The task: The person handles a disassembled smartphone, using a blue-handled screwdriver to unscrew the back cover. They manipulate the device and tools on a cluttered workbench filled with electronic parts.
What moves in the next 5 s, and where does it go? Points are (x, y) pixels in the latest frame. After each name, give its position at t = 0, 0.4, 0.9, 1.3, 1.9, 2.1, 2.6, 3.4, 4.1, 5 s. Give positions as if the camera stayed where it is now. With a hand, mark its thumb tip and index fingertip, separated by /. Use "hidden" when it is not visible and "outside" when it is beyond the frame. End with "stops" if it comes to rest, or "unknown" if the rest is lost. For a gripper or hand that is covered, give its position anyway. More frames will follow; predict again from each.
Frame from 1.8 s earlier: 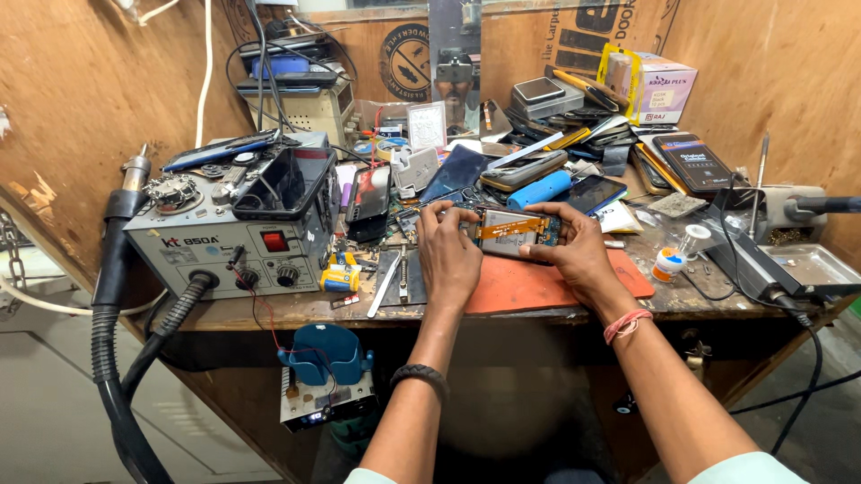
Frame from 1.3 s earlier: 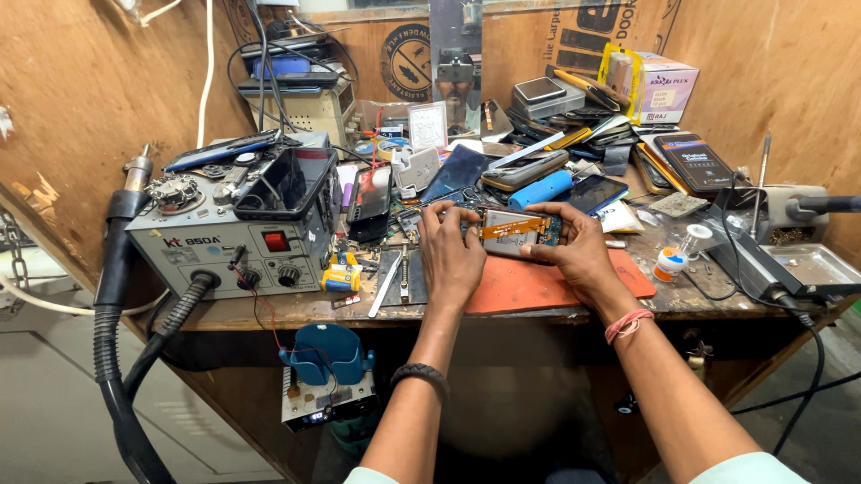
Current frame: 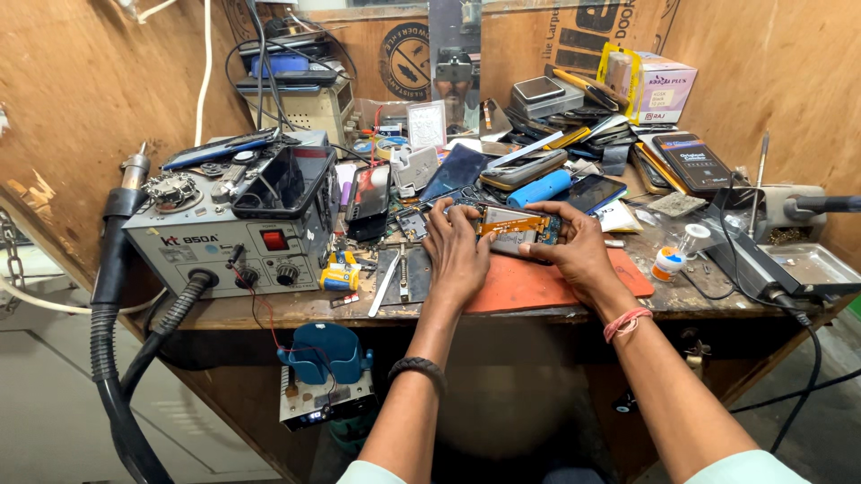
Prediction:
left hand: (492, 235)/(469, 213) (492, 236)/(468, 212) (492, 235)/(471, 214) (494, 234)/(474, 208) (486, 222)/(474, 215) (476, 209)/(460, 213) (478, 232)/(474, 226) (472, 226)/(469, 222) (475, 235)/(474, 237) (478, 220)/(477, 217)

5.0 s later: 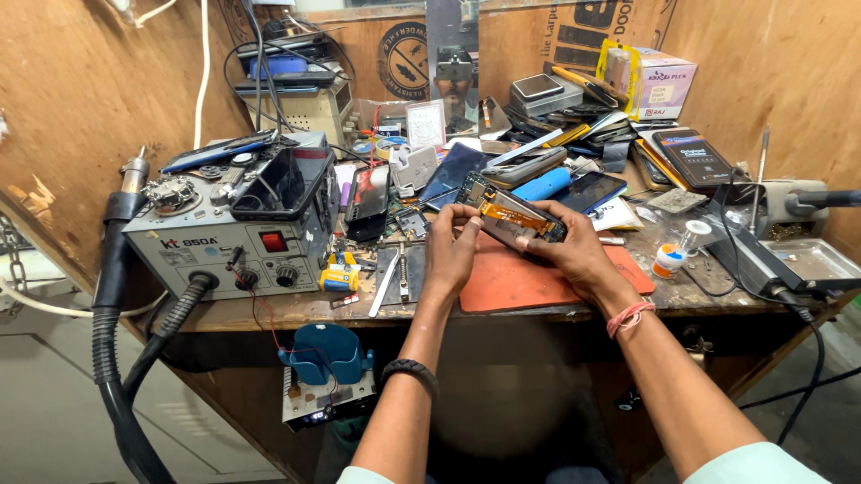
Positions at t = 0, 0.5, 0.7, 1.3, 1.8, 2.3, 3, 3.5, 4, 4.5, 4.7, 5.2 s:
disassembled smartphone with orange flex cable: (509, 215) (510, 226) (512, 228) (513, 229) (514, 231) (514, 232) (516, 221) (526, 220) (531, 203) (521, 207) (534, 205) (502, 226)
left hand: (478, 219)/(477, 216) (480, 215)/(475, 226) (478, 215)/(474, 224) (495, 234)/(471, 216) (502, 230)/(488, 208) (493, 228)/(476, 207) (455, 225)/(446, 208) (478, 234)/(481, 203) (500, 215)/(486, 205) (491, 213)/(480, 215) (500, 224)/(493, 209) (458, 224)/(439, 195)
right hand: (517, 244)/(518, 214) (518, 250)/(519, 217) (520, 249)/(520, 213) (525, 242)/(525, 208) (524, 245)/(524, 209) (547, 212)/(527, 208) (553, 205)/(535, 199) (568, 202)/(551, 200) (621, 183)/(573, 214) (550, 205)/(567, 217) (608, 181)/(560, 200) (540, 223)/(538, 214)

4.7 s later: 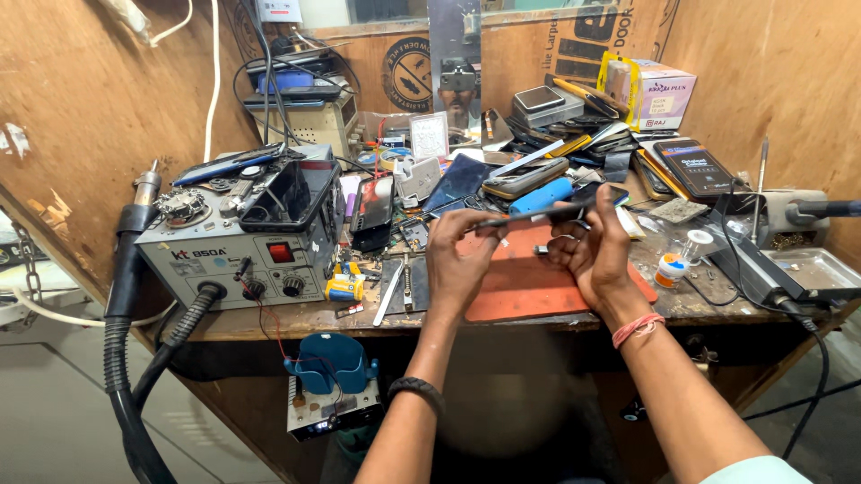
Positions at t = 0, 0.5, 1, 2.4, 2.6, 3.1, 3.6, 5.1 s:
disassembled smartphone with orange flex cable: (535, 215) (504, 236) (494, 246) (471, 415) hidden hidden hidden hidden
left hand: (502, 234)/(495, 219) (460, 234)/(441, 205) (441, 229)/(434, 203) (436, 458)/(452, 375) outside/(353, 458) (341, 383)/(316, 375) (340, 402)/(317, 405) (327, 401)/(314, 403)
right hand: (608, 192)/(561, 210) (542, 233)/(539, 224) (517, 253)/(513, 245) (567, 209)/(533, 230) (566, 206)/(533, 229) (555, 213)/(528, 234) (550, 211)/(525, 235) (549, 210)/(525, 231)

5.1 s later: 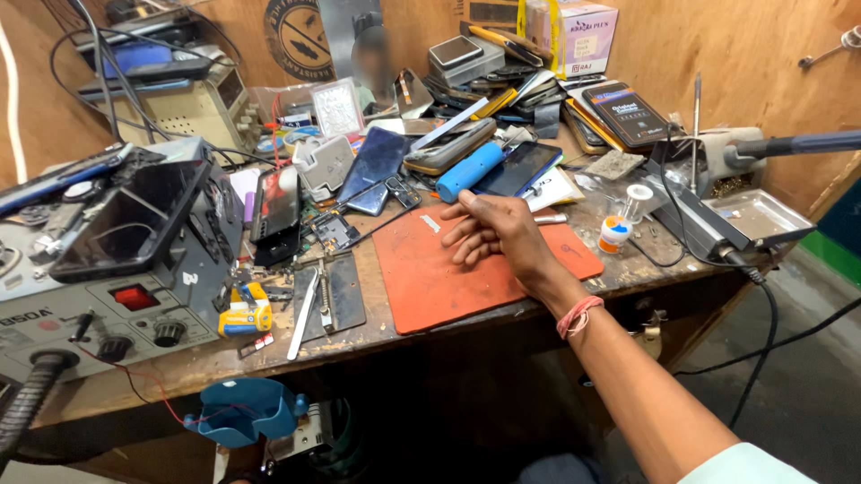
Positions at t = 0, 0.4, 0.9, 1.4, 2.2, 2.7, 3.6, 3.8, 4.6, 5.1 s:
blue phone back cover with dark inside: (373, 171) (373, 171) (373, 171) (373, 171) (377, 151) (457, 190) (408, 188) (403, 185) (420, 195) (431, 193)
blue-handled electric screwdriver: (470, 171) (470, 171) (470, 171) (470, 171) (470, 171) (470, 171) (470, 171) (477, 160) (487, 160) (545, 177)
left hand: (268, 429)/(254, 434) (269, 434)/(258, 435) (344, 298)/(348, 288) (389, 179)/(387, 162) (357, 142)/(334, 123) (383, 186)/(391, 158) (329, 167)/(356, 169) (337, 163)/(345, 165) (329, 160)/(366, 169) (334, 153)/(380, 165)
right hand: (470, 194)/(449, 219) (479, 192)/(456, 217) (505, 165)/(485, 201) (505, 152)/(496, 198) (493, 154)/(482, 193) (492, 157)/(478, 169) (486, 119)/(501, 121) (449, 123)/(479, 163) (452, 112)/(469, 148) (511, 126)/(512, 133)

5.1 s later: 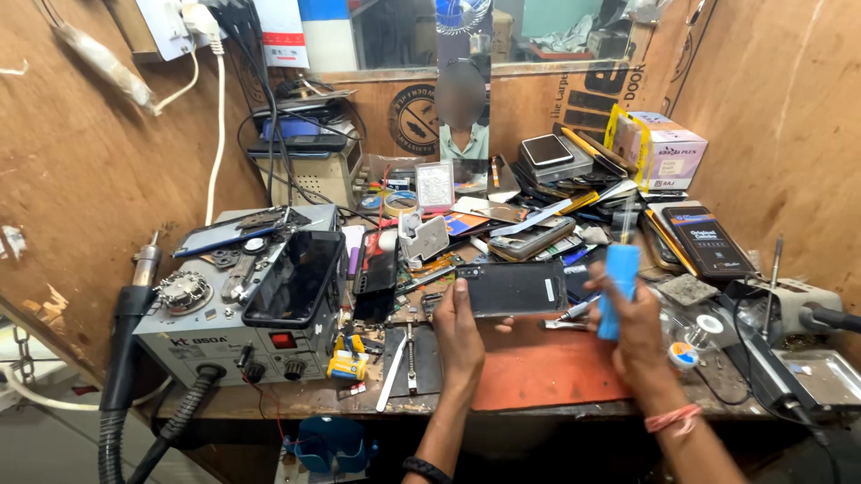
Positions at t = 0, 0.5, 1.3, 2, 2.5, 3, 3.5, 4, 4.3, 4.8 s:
blue phone back cover with dark inside: (511, 288) (540, 275) (492, 282) (494, 288) (492, 284) (494, 283) (510, 278) (492, 280) stops
blue-handled electric screwdriver: (618, 289) (634, 301) (599, 310) (589, 314) (575, 325) (584, 326) (580, 329) (580, 327) (578, 327) (592, 335)
left hand: (457, 280)/(488, 289) (481, 290)/(474, 278) (491, 285)/(506, 262) (453, 270)/(517, 271) (451, 259)/(519, 263) (450, 263)/(519, 267) (469, 262)/(539, 262) (446, 268)/(510, 255) stops
right hand: (600, 274)/(599, 275) (586, 296)/(600, 277) (609, 281)/(573, 294) (568, 314)/(582, 294) (553, 325)/(569, 308) (562, 333)/(577, 305) (558, 336)/(573, 311) (558, 336)/(580, 303) (557, 336)/(575, 303) (569, 340)/(582, 323)

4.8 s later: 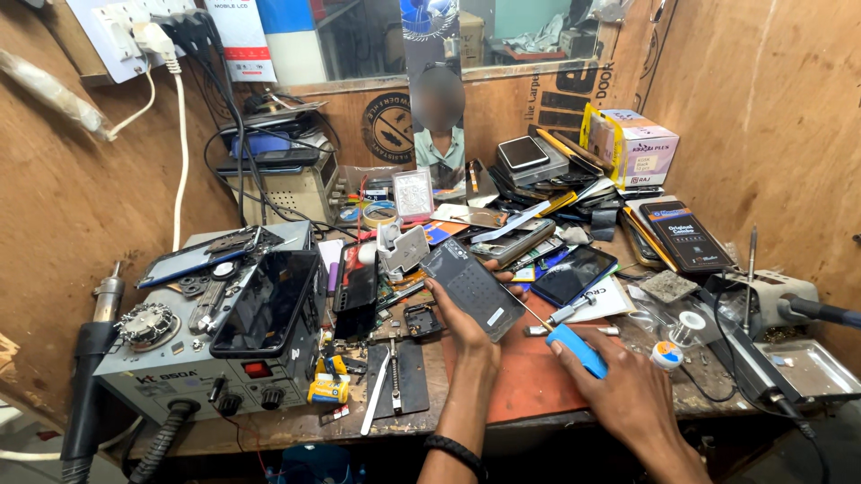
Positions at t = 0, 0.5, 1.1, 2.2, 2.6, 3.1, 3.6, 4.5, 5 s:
blue-handled electric screwdriver: (577, 351) (584, 355) (590, 374) (587, 376) stops
right hand: (557, 350)/(570, 331) (562, 354)/(576, 351) (568, 375)/(580, 359) (565, 375)/(572, 353) (566, 374)/(574, 359) (564, 374)/(572, 363) (563, 377)/(572, 364) (563, 385)/(577, 362) (562, 386)/(578, 362)

